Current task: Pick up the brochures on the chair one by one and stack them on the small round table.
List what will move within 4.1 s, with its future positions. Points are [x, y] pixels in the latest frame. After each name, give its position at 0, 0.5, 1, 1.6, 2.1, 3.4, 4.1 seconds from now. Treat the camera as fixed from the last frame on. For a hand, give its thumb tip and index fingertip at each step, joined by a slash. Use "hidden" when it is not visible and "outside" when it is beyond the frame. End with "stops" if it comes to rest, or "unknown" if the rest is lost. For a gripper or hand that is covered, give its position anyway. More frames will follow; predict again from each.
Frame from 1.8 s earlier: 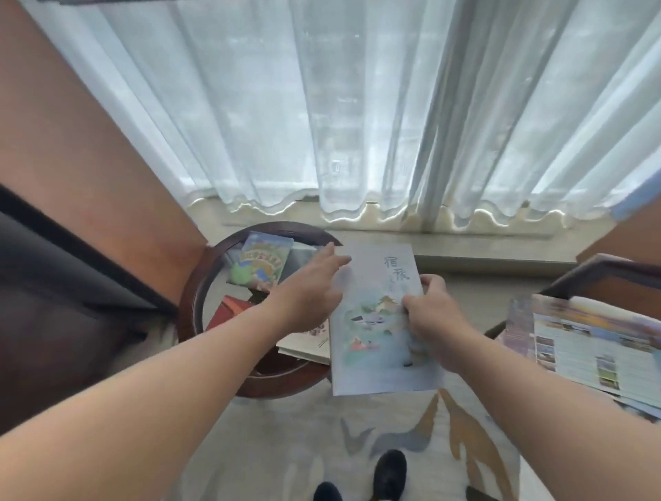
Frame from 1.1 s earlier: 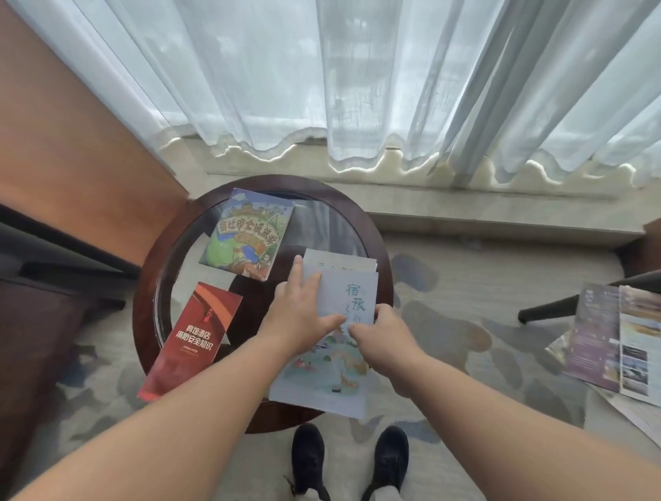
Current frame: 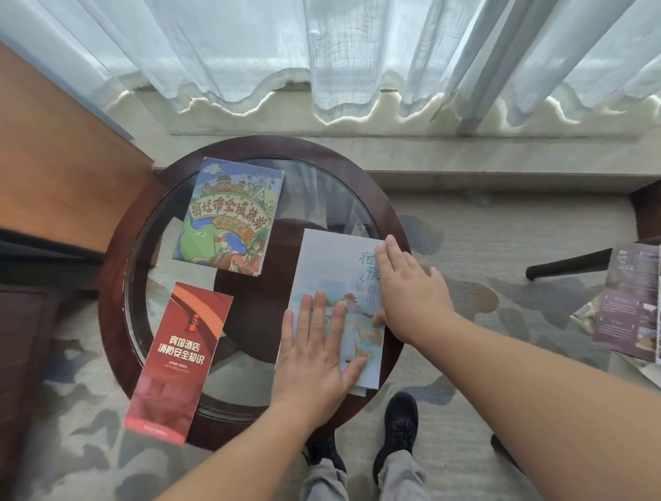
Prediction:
left hand: [361, 359]/[335, 310] [358, 338]/[349, 300] [608, 421]/[600, 363] outside outside unknown
right hand: [373, 314]/[382, 238] [371, 351]/[391, 302] [652, 477]/outside outside outside unknown

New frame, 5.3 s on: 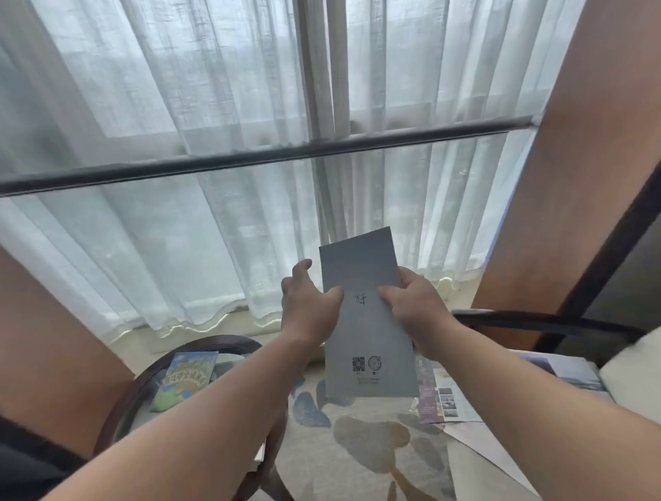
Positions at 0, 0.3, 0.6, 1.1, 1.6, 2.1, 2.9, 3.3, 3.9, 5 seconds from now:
teal brochure with horseman statue photo: [367, 315] [266, 318] [208, 331] [213, 402] [229, 418] [232, 418] [231, 430] stops
left hand: [335, 286]/[315, 263] [262, 282]/[271, 286] [203, 297]/[212, 300] [205, 395]/[204, 383] [223, 416]/[216, 398] [252, 391]/[246, 374] [248, 446]/[238, 418] [244, 441]/[238, 417] [395, 427]/[396, 406] [568, 477]/[565, 465]
right hand: [379, 291]/[368, 278] [263, 321]/[250, 302] [234, 302]/[248, 294] [242, 387]/[244, 375] [247, 411]/[259, 389] [256, 400]/[253, 374] [255, 427]/[252, 389] [249, 435]/[253, 400] [442, 443]/[444, 427] [589, 496]/[598, 497]

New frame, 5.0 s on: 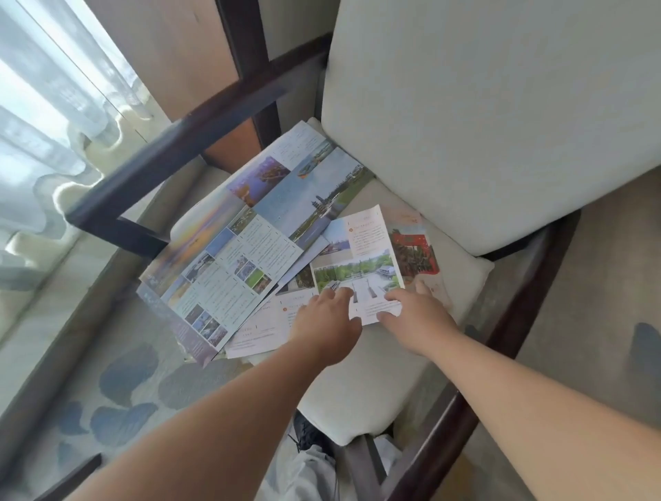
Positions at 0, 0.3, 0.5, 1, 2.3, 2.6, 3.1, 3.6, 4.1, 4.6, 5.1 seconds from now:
pink brochure with red gate photo: [349, 277] [337, 283] [331, 280] [385, 249] [113, 247] outside outside outside outside outside outside
left hand: [355, 312]/[348, 291] [352, 313]/[345, 291] [361, 299]/[350, 281] [419, 215]/[434, 217] unknown
right hand: [379, 308]/[384, 291] [370, 305]/[382, 293] [387, 289]/[390, 286] [458, 275]/[440, 268] unknown

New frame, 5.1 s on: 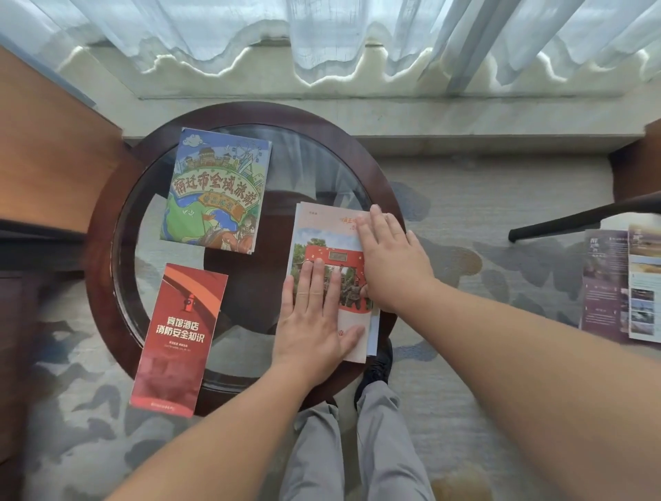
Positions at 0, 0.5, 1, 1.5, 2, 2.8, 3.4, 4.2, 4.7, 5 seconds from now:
pale green brochure with landscape photos: [646, 284] [646, 284] [646, 284] [646, 284] [646, 284] [621, 264] [628, 280] outside outside outside
left hand: [357, 323]/[329, 270] [361, 337]/[332, 272] [467, 305]/[462, 262] outside outside outside outside outside outside outside
right hand: [370, 278]/[365, 209] [358, 291]/[358, 221] [558, 322]/[573, 286] outside outside outside outside outside outside outside

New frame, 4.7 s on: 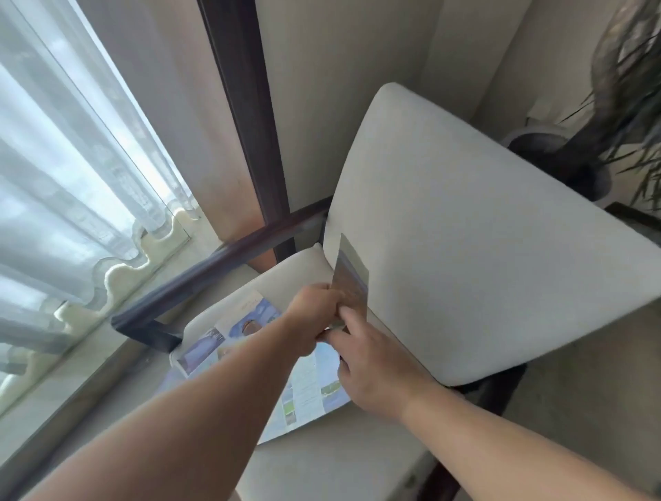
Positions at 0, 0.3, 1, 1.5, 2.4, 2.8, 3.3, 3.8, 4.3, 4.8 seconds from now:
pale green brochure with landscape photos: [333, 336] [350, 294] [311, 318] [207, 479] hidden hidden hidden outside outside outside
left hand: [346, 300]/[351, 301] [325, 300]/[341, 281] [270, 338]/[277, 318] [110, 485]/[193, 443] unknown
right hand: [344, 351]/[313, 328] [379, 300]/[399, 285] [342, 311]/[326, 302] outside unknown

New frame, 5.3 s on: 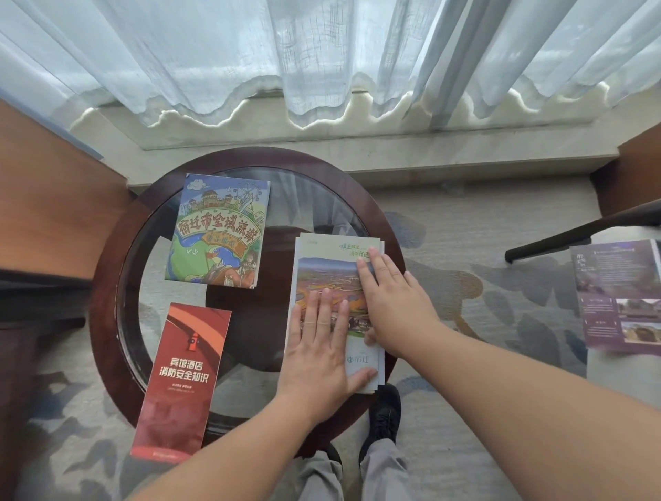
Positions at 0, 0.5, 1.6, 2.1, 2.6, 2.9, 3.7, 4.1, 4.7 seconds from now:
purple brochure with wine jar photo: [622, 296] [622, 296] [622, 296] [622, 296] [622, 296] [623, 293] [619, 313] outside outside
left hand: [372, 366]/[337, 306] [373, 374]/[339, 302] outside outside outside outside outside outside outside
right hand: [362, 331]/[362, 250] [362, 335]/[365, 264] outside outside outside outside outside outside outside

